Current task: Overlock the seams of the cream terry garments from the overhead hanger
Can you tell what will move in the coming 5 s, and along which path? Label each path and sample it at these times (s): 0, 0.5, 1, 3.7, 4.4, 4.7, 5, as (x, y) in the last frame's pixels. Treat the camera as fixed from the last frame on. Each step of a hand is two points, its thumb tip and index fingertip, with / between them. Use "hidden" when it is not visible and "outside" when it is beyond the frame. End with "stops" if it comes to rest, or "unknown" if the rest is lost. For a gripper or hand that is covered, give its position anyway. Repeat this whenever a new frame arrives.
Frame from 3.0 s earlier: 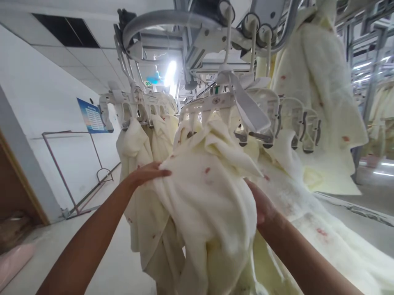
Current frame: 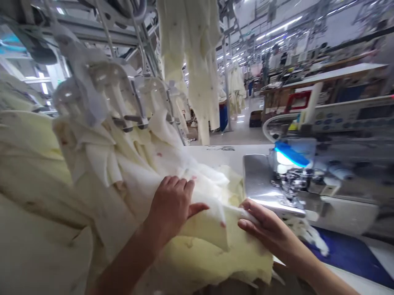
cream terry garment with pink prints: (166, 209) (198, 197) (191, 190) (213, 171) (208, 191) (209, 193) (213, 191)
left hand: (205, 205)/(196, 192) (259, 188)/(257, 191) (247, 187)/(249, 193) (173, 59)/(169, 35) (273, 190)/(263, 197) (276, 190)/(268, 194) (273, 195)/(267, 200)
right hand: (236, 219)/(240, 219) (305, 201)/(314, 203) (304, 215)/(300, 207) (273, 188)/(267, 190) (297, 213)/(289, 213) (294, 213)/(301, 217) (306, 224)/(297, 220)

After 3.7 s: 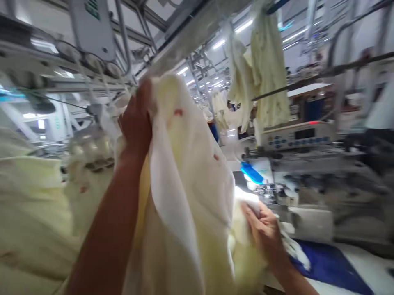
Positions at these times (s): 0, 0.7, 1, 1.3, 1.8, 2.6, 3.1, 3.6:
cream terry garment with pink prints: (188, 197) (185, 221) (186, 224) (188, 223) (190, 221) (187, 232) (189, 232) (191, 232)
left hand: (150, 113)/(146, 98) (248, 208)/(242, 216) (254, 207)/(248, 212) (252, 213)/(247, 218) (256, 204)/(250, 208) (272, 273)/(284, 271) (275, 280)/(285, 276) (263, 248)/(273, 236)
right hand: (244, 207)/(242, 209) (269, 229)/(266, 230) (269, 229)/(278, 233) (279, 240)/(273, 236) (275, 226)/(274, 217) (289, 288)/outside (305, 284)/(300, 279) (307, 272)/(291, 269)

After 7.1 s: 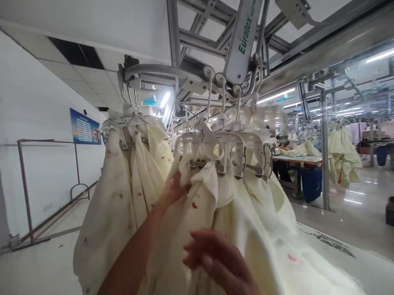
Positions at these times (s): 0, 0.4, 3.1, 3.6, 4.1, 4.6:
cream terry garment with pink prints: (191, 225) (199, 233) outside outside outside outside
left hand: (182, 178)/(179, 175) (174, 173)/(177, 170) outside outside outside outside
right hand: (197, 234)/(191, 218) (201, 202)/(203, 194) unknown

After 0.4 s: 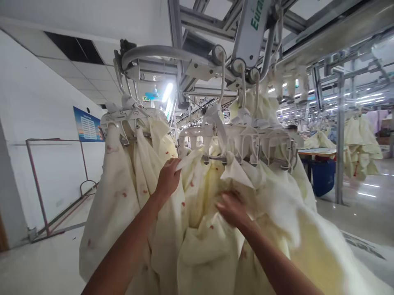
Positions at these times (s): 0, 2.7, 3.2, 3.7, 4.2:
cream terry garment with pink prints: (209, 234) outside outside outside outside
left hand: (180, 169)/(183, 165) outside outside unknown

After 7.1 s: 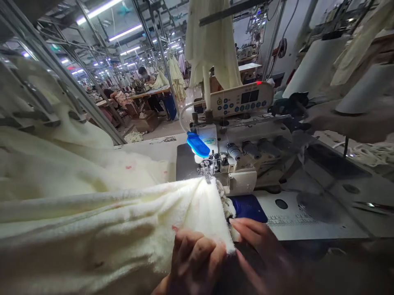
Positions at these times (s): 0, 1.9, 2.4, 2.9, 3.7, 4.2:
cream terry garment with pink prints: (123, 238) (92, 223) outside stops
left hand: (219, 252)/(224, 250) (195, 160)/(196, 156) unknown

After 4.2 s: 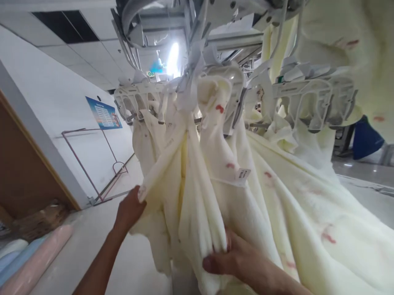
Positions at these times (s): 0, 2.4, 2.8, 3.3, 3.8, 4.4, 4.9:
cream terry garment with pink prints: (197, 205) (335, 246) (333, 239) (392, 259) (390, 252) (373, 245) outside

